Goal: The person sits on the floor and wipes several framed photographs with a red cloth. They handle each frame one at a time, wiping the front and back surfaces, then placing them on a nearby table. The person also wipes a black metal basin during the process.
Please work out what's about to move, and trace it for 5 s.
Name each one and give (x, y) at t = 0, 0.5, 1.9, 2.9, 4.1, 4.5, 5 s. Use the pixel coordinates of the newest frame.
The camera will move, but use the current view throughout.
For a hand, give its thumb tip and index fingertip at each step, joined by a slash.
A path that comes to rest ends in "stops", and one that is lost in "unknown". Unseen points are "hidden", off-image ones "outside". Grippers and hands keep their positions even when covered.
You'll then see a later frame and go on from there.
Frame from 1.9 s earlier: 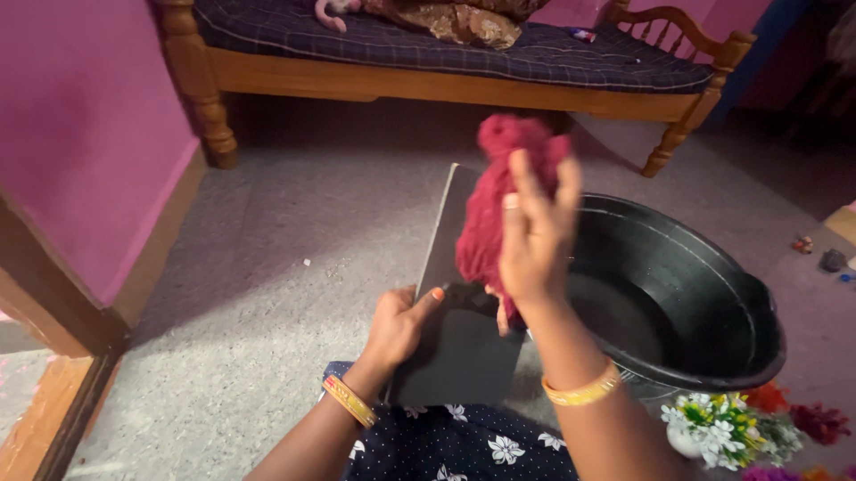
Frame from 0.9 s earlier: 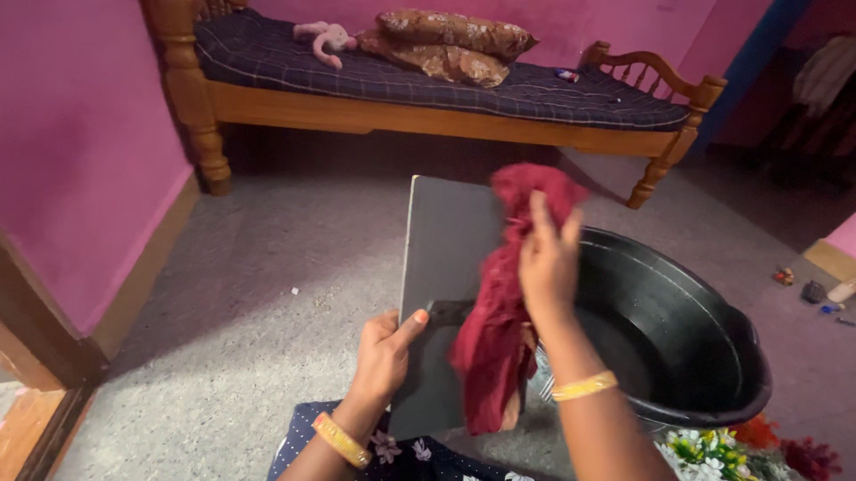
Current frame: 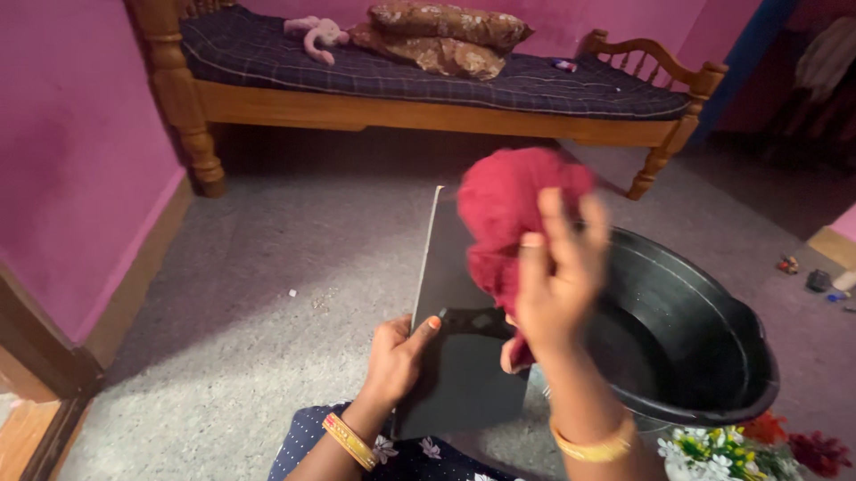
red cloth: (508, 220) (483, 257) (584, 339) (516, 307) (497, 295) (490, 291) (502, 301)
framed baby photograph with dark back and stand: (471, 318) (445, 305) (480, 338) (467, 335) (472, 368) (465, 391) (463, 372)
left hand: (436, 320)/(438, 336) (441, 310)/(446, 325) (439, 335)/(447, 348) (455, 338)/(467, 351) (467, 338)/(478, 356) (460, 347)/(467, 364) (465, 349)/(458, 369)
right hand: (534, 235)/(548, 194) (507, 226)/(516, 183) (636, 304)/(650, 279) (522, 275)/(543, 235) (503, 278)/(528, 230) (525, 268)/(530, 229) (544, 276)/(555, 238)

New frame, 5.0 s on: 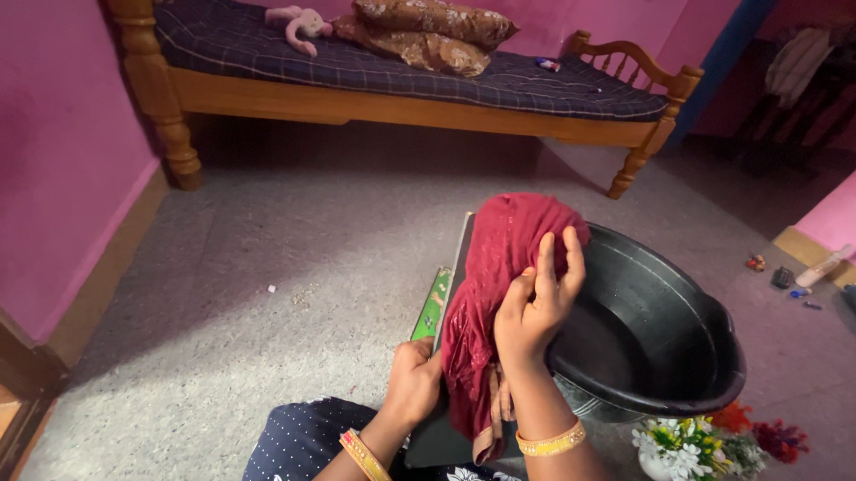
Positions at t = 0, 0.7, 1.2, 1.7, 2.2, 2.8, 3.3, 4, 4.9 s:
red cloth: (490, 297) (474, 312) (544, 392) (501, 265) (477, 278) (537, 312) (497, 303) (569, 321) (512, 272)
framed baby photograph with dark back and stand: (448, 367) (451, 383) (477, 343) (465, 337) (459, 358) (471, 327) (475, 331) (468, 326) (478, 355)
left hand: (450, 344)/(442, 365) (448, 349)/(449, 364) (425, 344)/(438, 351) (455, 321)/(462, 340) (450, 327)/(453, 344) (431, 327)/(440, 338) (442, 326)/(449, 343) (424, 323)/(431, 337) (445, 342)/(448, 360)
right hand: (532, 271)/(545, 233) (473, 274)/(482, 232) (599, 327)/(608, 307) (518, 246)/(538, 210) (480, 249)/(496, 213) (559, 283)/(571, 248) (505, 309)/(514, 274) (590, 321)/(588, 288) (528, 270)/(561, 233)

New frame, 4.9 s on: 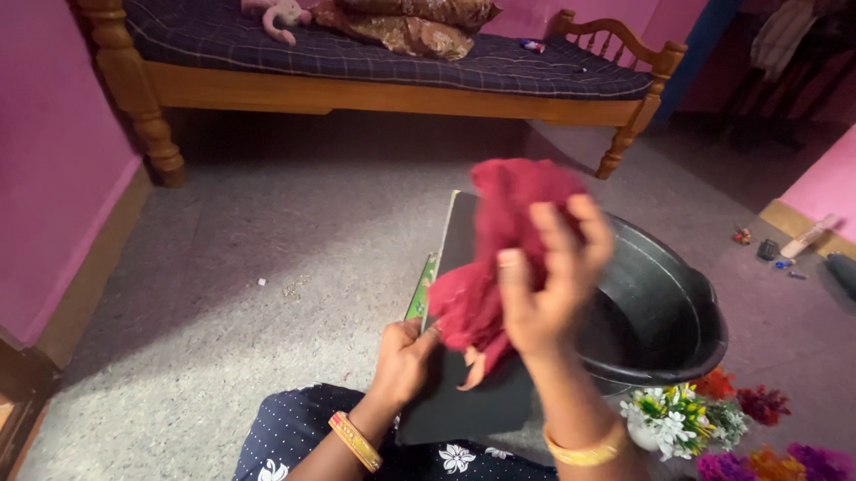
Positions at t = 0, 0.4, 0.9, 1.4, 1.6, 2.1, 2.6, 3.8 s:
red cloth: (495, 257) (481, 281) (605, 336) (459, 302) (453, 298) (602, 373) (522, 295) (616, 331)
framed baby photograph with dark back and stand: (468, 341) (453, 342) (447, 313) (499, 401) (493, 399) (456, 315) (457, 305) (469, 323)
left hand: (436, 330)/(439, 348) (435, 332)/(424, 360) (403, 311)/(414, 324) (437, 344)/(441, 329) (434, 342)/(439, 333) (405, 316)/(417, 331) (433, 328)/(438, 340) (420, 323)/(433, 328)
right hand: (510, 254)/(540, 215) (491, 273)/(499, 237) (627, 326)/(646, 297) (495, 266)/(507, 234) (488, 272)/(496, 239) (658, 335)/(673, 314) (573, 278)/(588, 252) (652, 316)/(669, 296)

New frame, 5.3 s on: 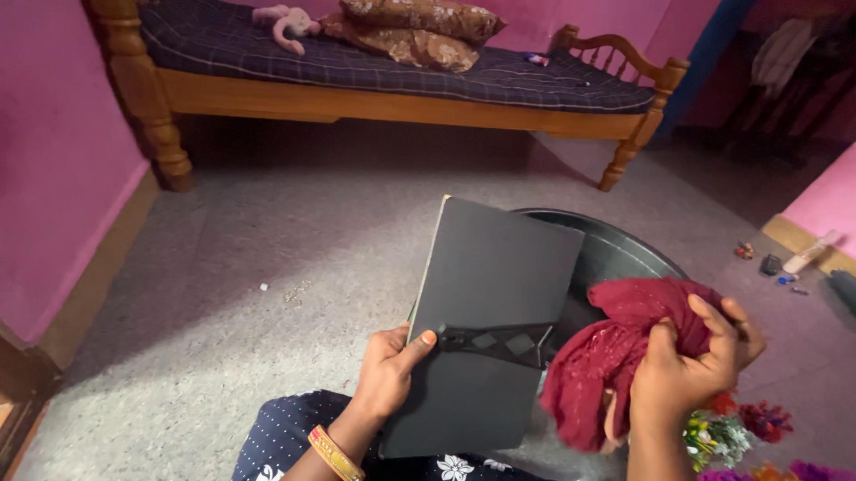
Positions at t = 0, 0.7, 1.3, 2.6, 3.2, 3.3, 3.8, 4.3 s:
red cloth: (615, 350) (518, 303) (516, 304) (598, 370) (477, 368) (499, 378) (502, 360) (547, 444)
framed baby photograph with dark back and stand: (481, 337) (465, 347) (464, 345) (461, 317) (485, 313) (471, 321) (471, 311) (460, 311)
left hand: (431, 334)/(444, 340) (463, 347)/(473, 347) (460, 346)/(468, 349) (403, 319)/(417, 335) (427, 324)/(434, 346) (418, 322)/(424, 345) (427, 313)/(437, 331) (397, 318)/(413, 331)
right hand: (668, 324)/(687, 308) (557, 294)/(577, 274) (565, 288)/(578, 270) (665, 354)/(692, 334) (464, 375)/(457, 334) (498, 373)/(491, 338) (498, 399)/(505, 369) (569, 402)/(580, 364)

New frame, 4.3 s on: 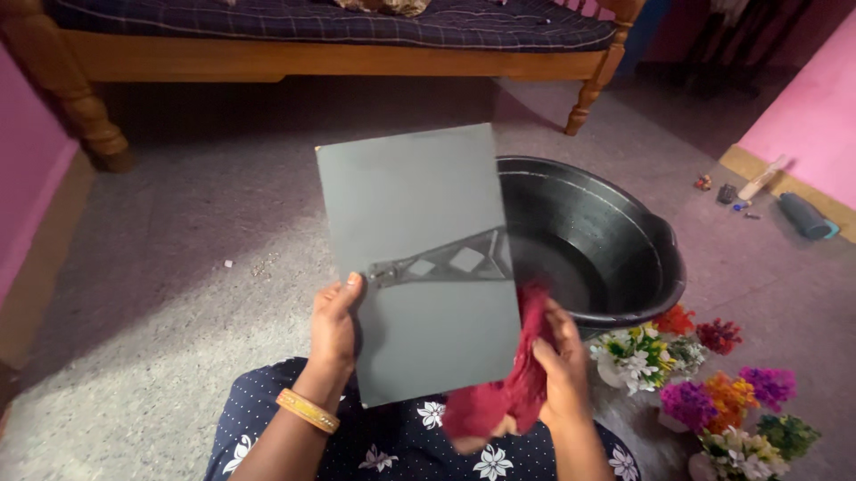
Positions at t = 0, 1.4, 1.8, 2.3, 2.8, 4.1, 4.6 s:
red cloth: (515, 381) (630, 352) (348, 315) (481, 317) (499, 391) (492, 346) (347, 397)
framed baby photograph with dark back and stand: (421, 265) (373, 285) (443, 318) (397, 323) (411, 321) (419, 343) (403, 297)
left hand: (357, 279)/(375, 290) (258, 275)/(292, 267) (332, 295)/(362, 276) (292, 297)/(347, 291) (287, 295)/(337, 289) (311, 312)/(356, 310) (300, 292)/(343, 287)
right hand: (533, 339)/(542, 302) (642, 339)/(680, 300) (332, 332)/(335, 274) (496, 306)/(500, 272) (545, 374)/(553, 348) (509, 315)/(522, 281) (374, 447)/(366, 404)

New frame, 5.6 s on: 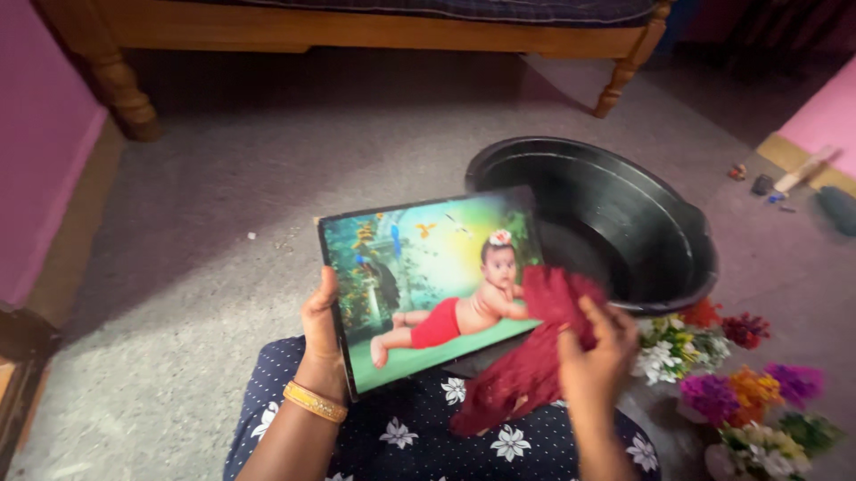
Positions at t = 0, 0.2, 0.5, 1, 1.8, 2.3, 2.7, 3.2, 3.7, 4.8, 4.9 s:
red cloth: (538, 345) (450, 377) (475, 420) (659, 296) (446, 295) (480, 433) (606, 325) (452, 307) (478, 442) (407, 367) (406, 415)
framed baby photograph with dark back and stand: (433, 289) (448, 270) (475, 278) (510, 301) (518, 321) (487, 294) (508, 314) (524, 321) (495, 304) (502, 304) (494, 302)
left hand: (324, 266)/(368, 260) (346, 251)/(387, 245) (381, 248)/(418, 245) (404, 262)/(447, 262) (410, 282)/(445, 277) (378, 261)/(425, 259) (392, 275)/(438, 275) (406, 280)/(447, 275) (378, 265)/(424, 267) (383, 277)/(433, 272) (376, 271)/(424, 269)
right hand: (562, 330)/(581, 302) (463, 421)/(472, 388) (531, 424)/(522, 395) (689, 295)/(714, 263) (465, 308)/(453, 267) (522, 455)/(509, 424) (641, 320)/(654, 288) (480, 308)/(470, 273) (523, 469)/(506, 438) (439, 381)/(423, 356) (449, 435)/(428, 412)

